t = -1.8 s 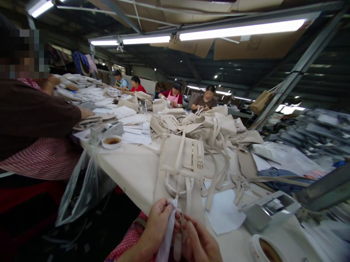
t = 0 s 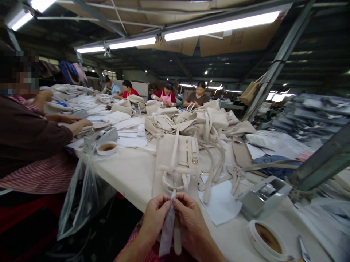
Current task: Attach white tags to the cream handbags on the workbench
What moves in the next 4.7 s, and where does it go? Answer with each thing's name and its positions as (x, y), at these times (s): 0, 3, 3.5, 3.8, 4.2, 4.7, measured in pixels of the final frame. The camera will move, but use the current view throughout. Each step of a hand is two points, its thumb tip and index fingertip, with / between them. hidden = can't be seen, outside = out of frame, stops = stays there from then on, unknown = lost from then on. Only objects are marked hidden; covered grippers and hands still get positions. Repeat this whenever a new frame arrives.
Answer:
white paper tag strip: (167, 229) (172, 209) (164, 221) (166, 220) (169, 214) (168, 221)
right hand: (172, 198)/(174, 200) (203, 208)/(207, 212) (171, 203)/(177, 218) (173, 200)/(182, 215) (173, 201)/(183, 213) (167, 200)/(171, 208)

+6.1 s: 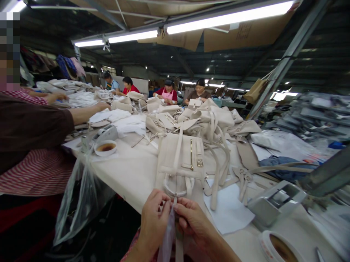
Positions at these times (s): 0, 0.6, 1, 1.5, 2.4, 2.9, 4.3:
white paper tag strip: (168, 234) (174, 213) (168, 240) (169, 238) (162, 236) (161, 235) (169, 216)
left hand: (170, 202)/(173, 208) (176, 227)/(185, 221) (175, 219)/(168, 213) (176, 220)/(165, 215) (171, 216)/(164, 215) (171, 215)/(164, 215) (169, 213)/(173, 209)
right hand: (171, 203)/(174, 209) (178, 205)/(173, 208) (175, 213)/(171, 204) (173, 208)/(175, 207) (177, 203)/(172, 198) (176, 201)/(171, 198) (175, 198)/(169, 196)

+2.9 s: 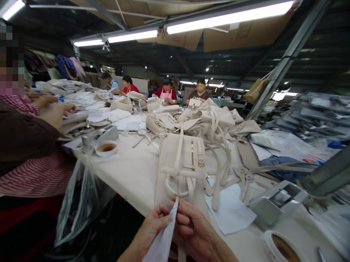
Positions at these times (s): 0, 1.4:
white paper tag strip: (164, 237) (171, 218)
left hand: (173, 216)/(166, 216) (172, 215)/(175, 210)

